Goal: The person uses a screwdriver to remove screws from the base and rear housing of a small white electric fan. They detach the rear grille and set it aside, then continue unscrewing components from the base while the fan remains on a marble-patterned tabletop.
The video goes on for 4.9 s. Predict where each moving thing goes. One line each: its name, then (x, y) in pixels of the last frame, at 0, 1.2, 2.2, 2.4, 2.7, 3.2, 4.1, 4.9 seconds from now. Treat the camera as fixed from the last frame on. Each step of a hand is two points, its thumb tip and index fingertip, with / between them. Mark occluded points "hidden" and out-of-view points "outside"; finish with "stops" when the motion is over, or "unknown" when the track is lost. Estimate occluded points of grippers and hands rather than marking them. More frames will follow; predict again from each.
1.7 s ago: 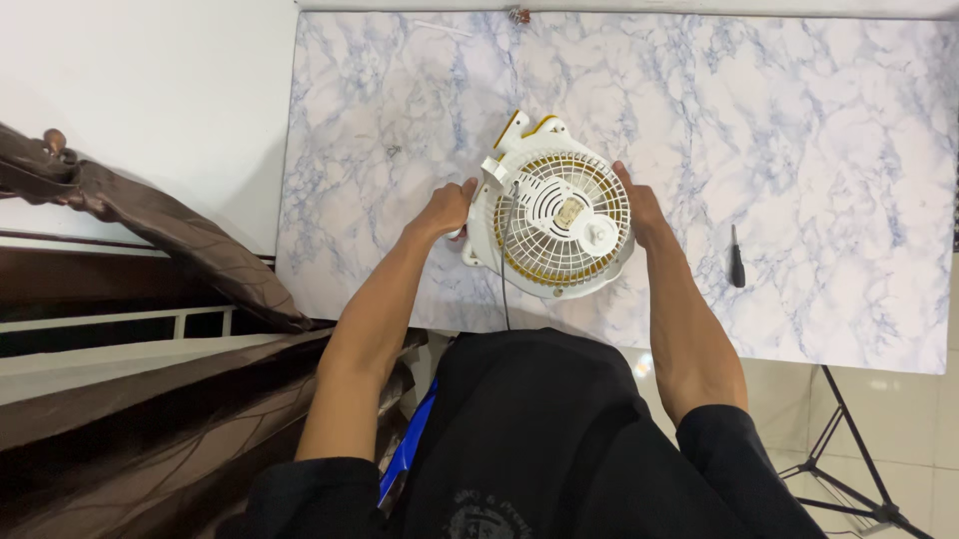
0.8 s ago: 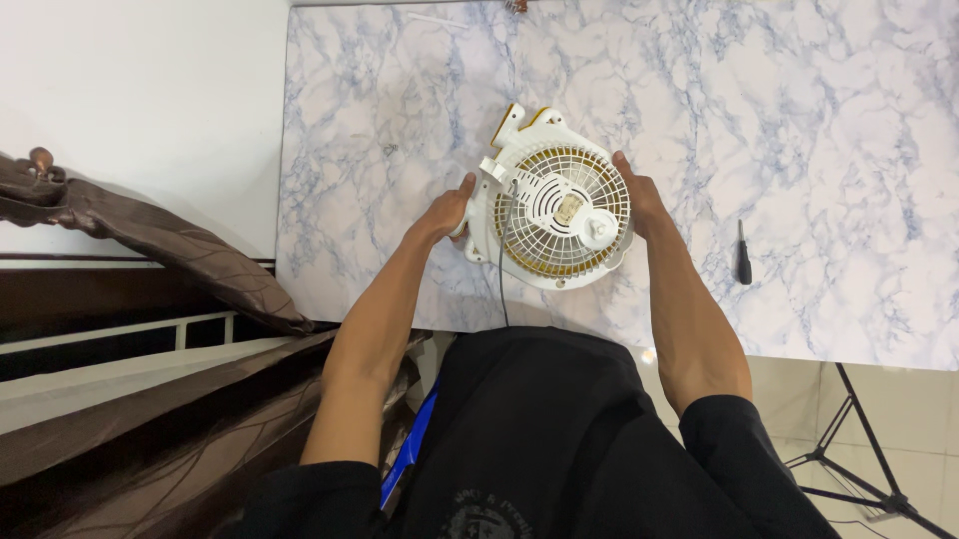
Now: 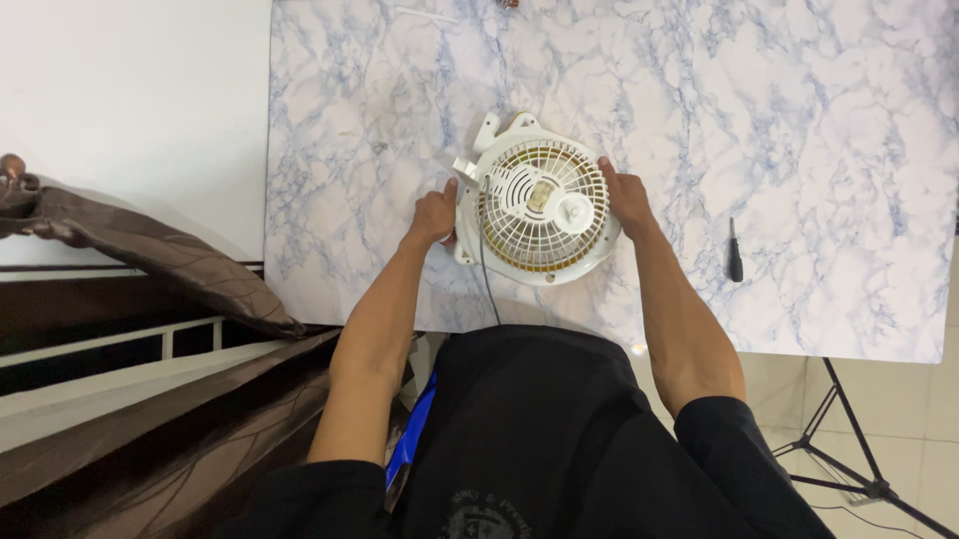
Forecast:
small white and yellow electric fan: (538, 201) (534, 204) (537, 210) (535, 213) (530, 214) (522, 229) (516, 223) (523, 231)
left hand: (453, 180)/(451, 213) (506, 121)/(500, 110) (490, 138)/(503, 126) (495, 136)/(500, 133) (488, 134)/(493, 132) (469, 155)/(472, 154) (447, 183)/(449, 182) (461, 179)/(458, 190)
right hand: (603, 163)/(598, 193) (593, 159)/(591, 168) (594, 159)/(592, 178) (591, 161)/(592, 181) (627, 157)/(595, 177) (592, 179)/(585, 200) (605, 189)/(587, 217) (608, 196)/(598, 218)

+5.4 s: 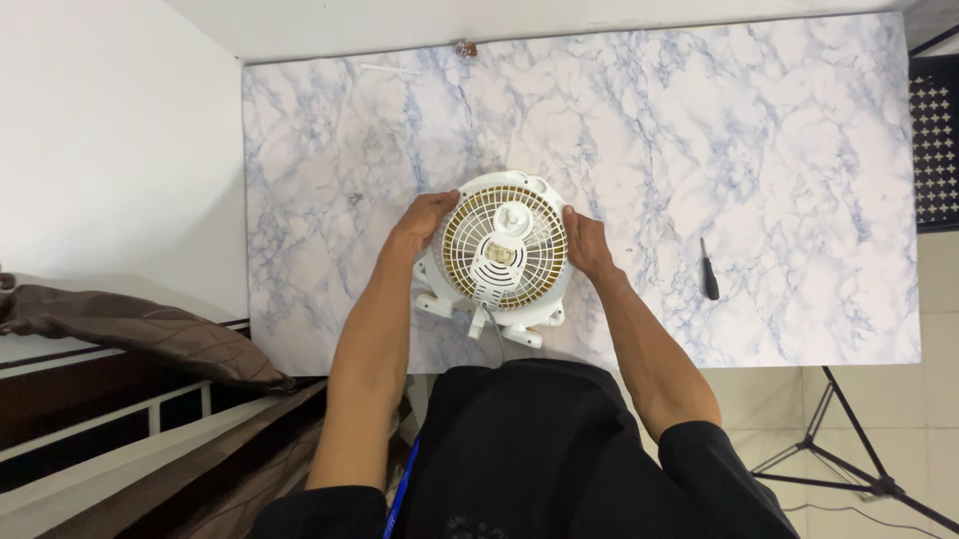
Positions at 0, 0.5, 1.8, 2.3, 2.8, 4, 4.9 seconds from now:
left hand: (457, 193)/(461, 201) (509, 178)/(506, 184) (457, 190)/(460, 188) (376, 200)/(380, 199) (313, 256)/(313, 251) (666, 277)/(672, 270) (697, 294)/(695, 279)
right hand: (568, 207)/(565, 231) (563, 204)/(561, 230) (570, 219)/(565, 237) (599, 246)/(599, 245) (554, 241)/(557, 239) (774, 338)/(778, 340) (713, 308)/(712, 297)

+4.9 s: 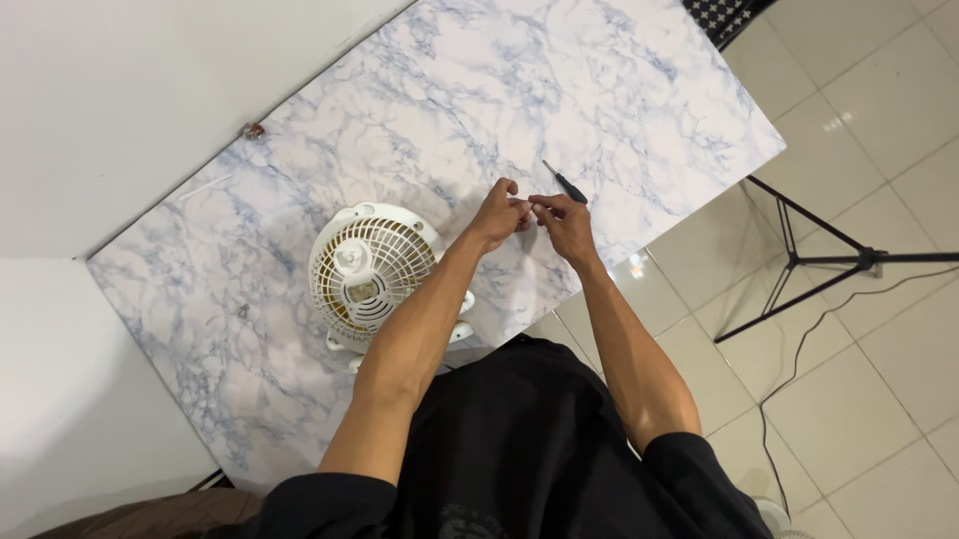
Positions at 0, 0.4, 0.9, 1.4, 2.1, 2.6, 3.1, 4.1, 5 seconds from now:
black-handled screwdriver: (565, 184) (565, 184) (575, 183) (500, 181) (365, 176) (363, 192) (361, 192) hidden hidden
small metal screw: (530, 204) (564, 203) (632, 198) (617, 173) (393, 183) (373, 192) (373, 197) hidden hidden
left hand: (528, 203)/(520, 192) (562, 203)/(553, 192) (587, 210)/(618, 192) (559, 176)/(570, 153) (305, 190)/(299, 179) (303, 207)/(295, 195) (302, 205)/(293, 194) (345, 227)/(361, 192) (343, 229)/(354, 200)
right hand: (535, 208)/(532, 199) (568, 209)/(567, 199) (647, 200)/(646, 202) (621, 168)/(620, 169) (396, 185)/(392, 179) (378, 197)/(373, 193) (377, 200)/(373, 197) (380, 196)/(382, 200) (377, 201)/(379, 205)

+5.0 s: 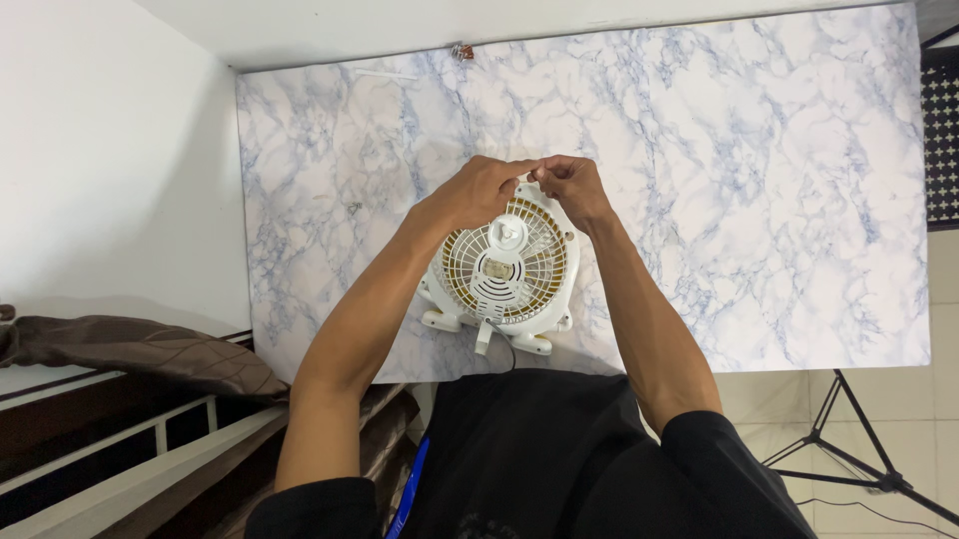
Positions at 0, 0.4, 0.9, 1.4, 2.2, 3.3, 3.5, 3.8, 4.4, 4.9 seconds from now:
left hand: (509, 183)/(536, 164) (490, 191)/(514, 185) (503, 198)/(506, 195) (509, 200)/(512, 195) (528, 197)/(520, 195) (488, 201)/(499, 199) (486, 205)/(497, 203) (486, 198)/(505, 196) stops
right hand: (536, 170)/(533, 174) (559, 171)/(561, 174) (548, 189)/(539, 192) (546, 191)/(540, 192) (547, 191)/(541, 192) (541, 209)/(522, 197) stops

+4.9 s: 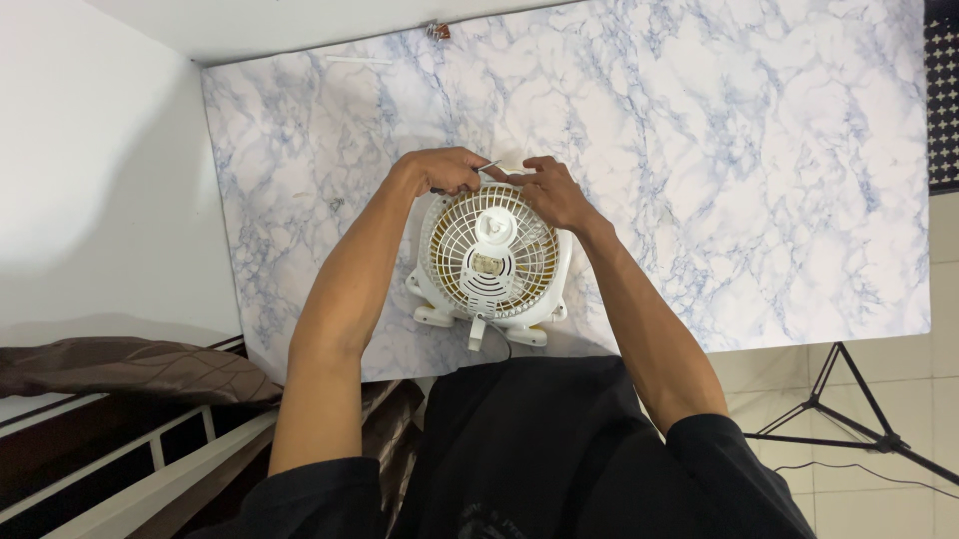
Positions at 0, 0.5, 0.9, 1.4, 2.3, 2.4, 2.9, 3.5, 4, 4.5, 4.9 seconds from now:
black-handled screwdriver: (474, 171) (472, 172) (474, 174) (476, 173) (478, 175) (480, 173) (476, 160) (495, 151) (496, 150) (504, 154) (497, 147)
left hand: (473, 191)/(503, 184) (475, 191)/(504, 184) (474, 193)/(503, 183) (473, 193)/(501, 182) (474, 195)/(507, 185) (475, 194)/(507, 184) (480, 180)/(495, 169) (489, 177)/(491, 166) (492, 180)/(490, 168) (494, 181)/(499, 169) (493, 168)/(496, 160)

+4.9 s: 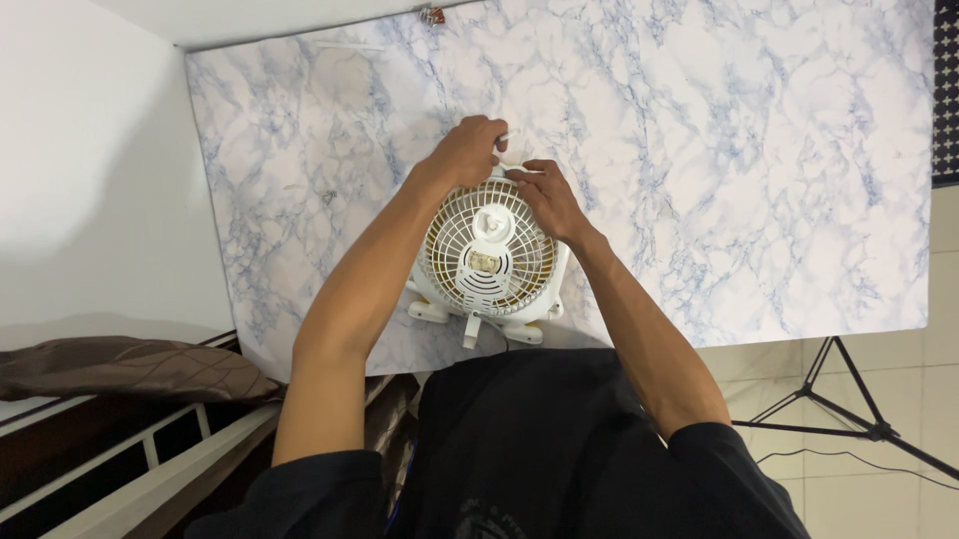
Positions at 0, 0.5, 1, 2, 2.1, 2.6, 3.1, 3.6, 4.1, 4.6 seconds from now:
small white and yellow electric fan: (487, 250) (493, 250) (494, 247) (495, 252) (497, 251) (535, 264) (601, 274) (597, 264) (516, 248) (500, 258)
black-handled screwdriver: (498, 141) (490, 165) (482, 157) (467, 166) (467, 163) hidden hidden hidden (548, 135) (484, 162)
left hand: (493, 163)/(496, 154) (478, 178)/(487, 178) (481, 180)/(498, 179) (489, 176)/(466, 185) (494, 179)/(464, 189) (577, 185)/(548, 172) (650, 209)/(650, 202) (673, 185)/(665, 169) (556, 171)/(519, 161) (506, 182)/(488, 182)
right hand: (524, 185)/(513, 174) (519, 180)/(504, 175) (516, 178)/(505, 173) (538, 161)/(529, 160) (542, 160)/(529, 168) (590, 147)/(553, 164) (627, 182)/(614, 175) (659, 170)/(632, 173) (615, 178)/(603, 170) (554, 196)/(546, 189)

